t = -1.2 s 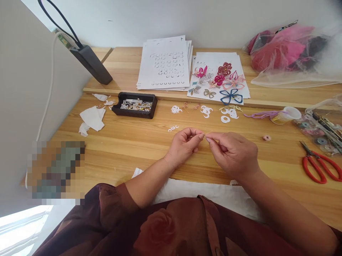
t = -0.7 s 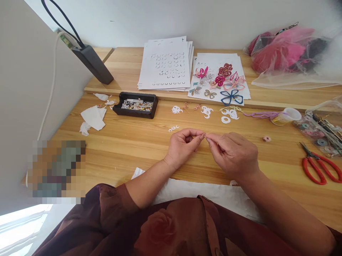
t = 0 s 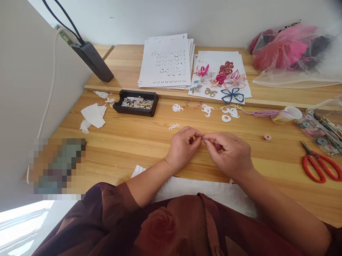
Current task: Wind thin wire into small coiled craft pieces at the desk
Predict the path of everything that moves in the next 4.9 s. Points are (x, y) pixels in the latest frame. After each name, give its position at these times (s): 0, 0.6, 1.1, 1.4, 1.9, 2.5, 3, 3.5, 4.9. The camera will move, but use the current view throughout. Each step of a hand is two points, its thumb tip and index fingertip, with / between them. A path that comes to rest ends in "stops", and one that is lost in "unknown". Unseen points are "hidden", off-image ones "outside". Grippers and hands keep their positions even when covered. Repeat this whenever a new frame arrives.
small wire-wrapped craft piece: (203, 137) (205, 141) (210, 141) (209, 138) (210, 139) (203, 133) (202, 133) (203, 132) (203, 137)
left hand: (199, 137)/(203, 138) (204, 141)/(204, 144) (209, 139)/(207, 141) (209, 137)/(208, 137) (213, 138)/(206, 141) (206, 129)/(201, 132) (205, 131)/(201, 130) (203, 130)/(199, 132) (198, 137)/(203, 137)
right hand: (208, 140)/(205, 140) (208, 140)/(204, 140) (208, 134)/(212, 137) (207, 136)/(211, 140) (205, 135)/(211, 140) (209, 138)/(204, 135) (211, 139)/(205, 131) (210, 139)/(206, 132) (210, 139)/(206, 141)

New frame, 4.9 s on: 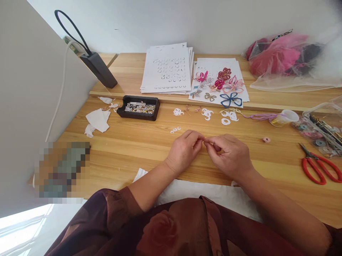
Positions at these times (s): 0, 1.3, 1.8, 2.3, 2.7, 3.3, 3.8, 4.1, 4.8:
left hand: (199, 140)/(204, 140) (207, 142)/(207, 142) (210, 139)/(203, 139) (213, 142)/(209, 135) (210, 140)/(206, 139) (203, 136)/(201, 135) (203, 143)/(205, 143) (210, 143)/(206, 143) (211, 140)/(205, 139)
right hand: (210, 142)/(207, 144) (209, 139)/(213, 140) (208, 139)/(210, 142) (208, 140)/(211, 144) (206, 140)/(210, 144) (209, 143)/(205, 142) (209, 140)/(204, 141) (209, 137)/(209, 137) (208, 136)/(211, 137)

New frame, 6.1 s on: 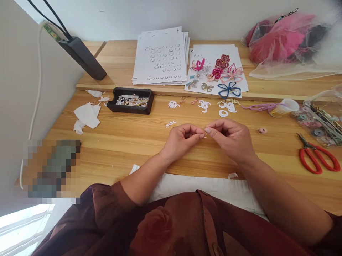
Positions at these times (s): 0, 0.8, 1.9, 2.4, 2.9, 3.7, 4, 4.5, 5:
small wire-wrapped craft piece: (206, 135) (199, 131) (200, 131) (200, 133) (205, 136) (200, 130) (197, 130) (203, 134) (204, 136)
left hand: (207, 135)/(203, 135) (201, 127)/(195, 128) (201, 129)/(198, 129) (199, 133)/(199, 132) (207, 136)/(202, 137) (202, 127)/(196, 129) (199, 126)/(193, 128) (205, 134)/(200, 136) (208, 135)/(201, 136)
right hand: (206, 129)/(207, 130) (206, 133)/(202, 133) (205, 133)/(201, 132) (205, 135)/(201, 133) (207, 131)/(206, 131) (203, 131)/(203, 132) (203, 135)/(201, 135) (208, 130)/(208, 130) (206, 129)/(208, 130)

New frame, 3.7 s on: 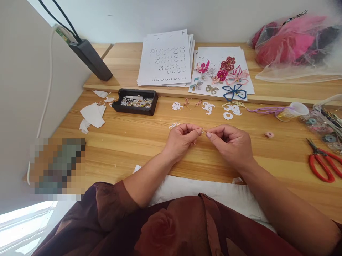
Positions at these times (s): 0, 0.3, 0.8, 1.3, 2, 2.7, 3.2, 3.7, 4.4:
small wire-wrapped craft piece: (204, 132) (201, 132) (207, 137) (208, 139) (202, 132) (205, 136) (209, 137) (204, 132) (204, 131)
left hand: (206, 130)/(199, 131) (203, 128)/(197, 130) (209, 137)/(203, 138) (212, 138)/(204, 138) (205, 128)/(198, 131) (207, 136)/(203, 137) (212, 137)/(205, 138) (207, 129)/(200, 132) (206, 130)/(199, 131)

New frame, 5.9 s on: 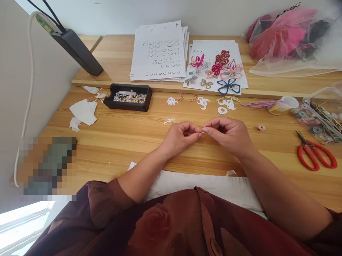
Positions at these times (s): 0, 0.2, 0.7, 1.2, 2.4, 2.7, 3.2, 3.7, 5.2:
small wire-wrapped craft piece: (203, 134) (203, 132) (198, 127) (197, 127) (203, 133) (200, 128) (196, 127) (200, 131) (197, 128)
left hand: (205, 134)/(200, 135) (206, 132)/(200, 133) (201, 125)/(194, 128) (198, 124)/(192, 127) (206, 132)/(199, 134) (203, 126)/(196, 129) (199, 124)/(192, 126) (201, 131)/(196, 131) (200, 126)/(194, 128)

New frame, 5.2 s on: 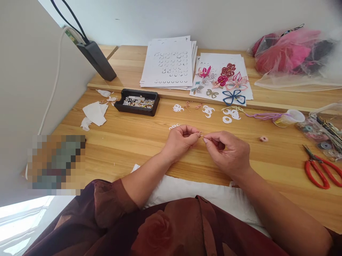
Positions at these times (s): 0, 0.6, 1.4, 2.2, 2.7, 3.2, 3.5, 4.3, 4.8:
small wire-wrapped craft piece: (201, 136) (207, 143) (201, 134) (202, 137) (203, 138) (204, 138) (204, 138) (206, 141) (207, 139)
left hand: (205, 133)/(198, 135) (209, 144)/(203, 144) (204, 131)/(197, 133) (201, 137)/(199, 137) (201, 137)/(201, 136) (203, 141)/(203, 140) (204, 140)/(203, 139) (207, 141)/(203, 143) (210, 137)/(203, 140)

